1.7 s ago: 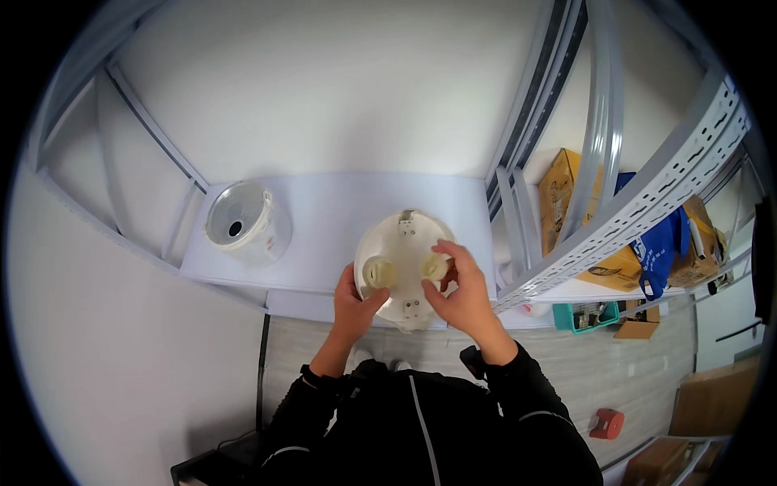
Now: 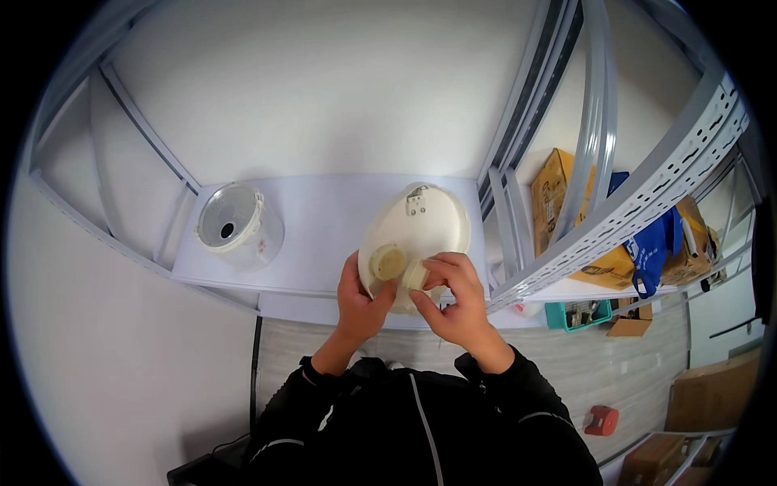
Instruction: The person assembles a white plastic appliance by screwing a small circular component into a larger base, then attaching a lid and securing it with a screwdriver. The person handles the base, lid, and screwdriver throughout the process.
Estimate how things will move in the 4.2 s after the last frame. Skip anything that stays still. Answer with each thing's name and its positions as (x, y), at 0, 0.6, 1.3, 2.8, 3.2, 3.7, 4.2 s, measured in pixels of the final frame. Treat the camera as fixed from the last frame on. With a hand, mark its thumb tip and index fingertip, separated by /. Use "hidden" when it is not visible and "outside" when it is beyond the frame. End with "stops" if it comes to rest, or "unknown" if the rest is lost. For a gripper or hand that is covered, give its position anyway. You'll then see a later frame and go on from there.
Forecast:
small round cream plastic valve: (415, 276) (398, 269) (393, 267) (377, 260) (343, 255) (354, 256) (366, 258)
white round cooker lid with handle: (415, 243) (413, 236) (409, 234) (383, 237) (375, 244) (389, 255) (397, 255)
left hand: (391, 280)/(374, 246) (398, 282)/(371, 249) (396, 284)/(376, 255) (371, 276)/(357, 251) (349, 270)/(334, 247) (355, 273)/(340, 240) (364, 279)/(349, 243)
right hand: (414, 292)/(424, 261) (394, 288)/(408, 260) (387, 286)/(400, 257) (368, 274)/(388, 255) (424, 248)/(437, 238) (402, 277)/(407, 242) (396, 299)/(398, 257)

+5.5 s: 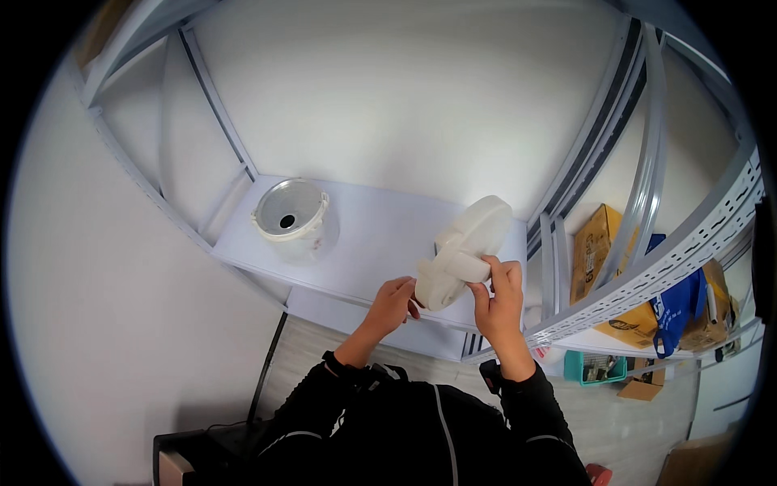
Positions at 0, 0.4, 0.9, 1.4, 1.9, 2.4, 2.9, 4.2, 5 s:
white round cooker lid with handle: (464, 252) (442, 261) (380, 254) (303, 214) (292, 209) (292, 205) (292, 209) (289, 218) (287, 214)
white rice cooker body: (296, 217) (296, 217) (296, 217) (296, 217) (296, 217) (301, 230) (298, 230) (288, 231) (287, 227)
left hand: (410, 280)/(422, 289) (393, 270)/(406, 264) (340, 269)/(332, 242) (276, 244)/(258, 210) (280, 240)/(275, 213) (279, 230)/(279, 209) (277, 233)/(274, 208) (267, 217)/(265, 209) (281, 236)/(261, 212)
right hand: (466, 280)/(481, 256) (451, 281)/(460, 258) (394, 265)/(391, 237) (309, 227)/(296, 204) (299, 217)/(287, 198) (293, 211)/(283, 195) (291, 211)/(283, 197) (306, 226)/(326, 213) (297, 236)/(318, 210)

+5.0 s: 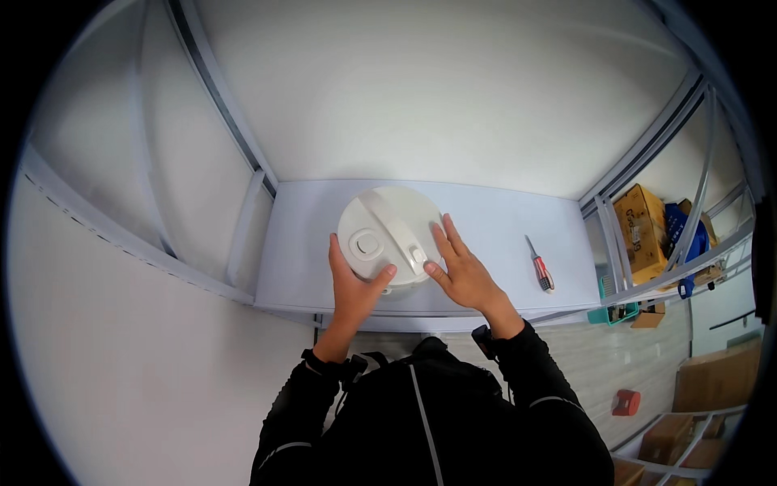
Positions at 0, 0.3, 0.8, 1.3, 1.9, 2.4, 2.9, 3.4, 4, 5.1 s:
left hand: (388, 266)/(333, 237) (389, 268)/(334, 236) (384, 267)/(335, 234) (356, 252)/(344, 228) (352, 236)/(344, 220) (393, 282)/(346, 245) (413, 300)/(347, 247) stops
right hand: (425, 265)/(437, 225) (423, 269)/(437, 226) (419, 275)/(436, 230) (419, 285)/(443, 241) (422, 296)/(442, 260) (402, 271)/(405, 240) (398, 271)/(399, 246) (398, 266)/(404, 248) (400, 258)/(405, 243) (398, 267)/(405, 248)

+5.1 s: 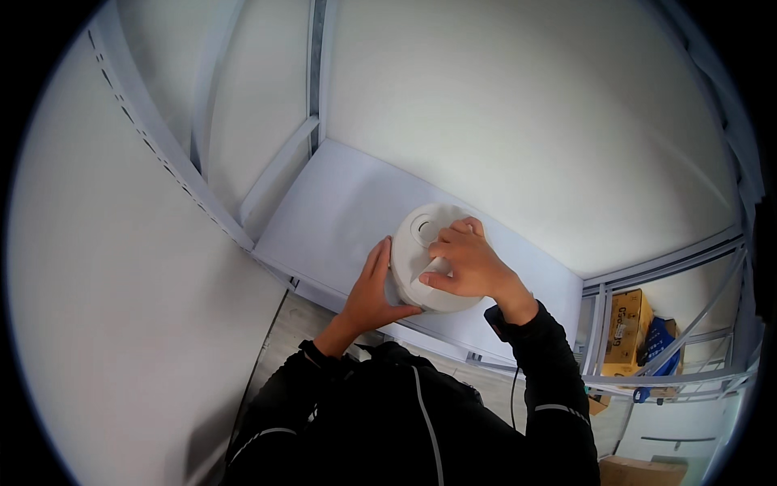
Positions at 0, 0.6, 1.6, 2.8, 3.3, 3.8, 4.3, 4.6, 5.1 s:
white round cooker lid with handle: (439, 256) (442, 256) (444, 255) (488, 221) (515, 209) (509, 208) (521, 205) stops
white rice cooker body: (427, 272) (429, 273) (432, 270) (430, 257) (425, 255) stops
left hand: (420, 312)/(386, 238) (422, 309)/(392, 238) (424, 312)/(392, 234) (398, 289)/(401, 254) (388, 279)/(398, 247) (396, 274)/(412, 260) (433, 294)/(441, 287) (447, 312)/(455, 307) (488, 344)/(495, 341)
right hand: (428, 280)/(441, 264) (426, 281)/(438, 264) (430, 274)/(441, 267) (507, 188)/(488, 199) (553, 182)/(521, 175) (544, 195)/(516, 190) (545, 246)/(545, 230) (514, 288)/(536, 279) (515, 340)/(527, 331)

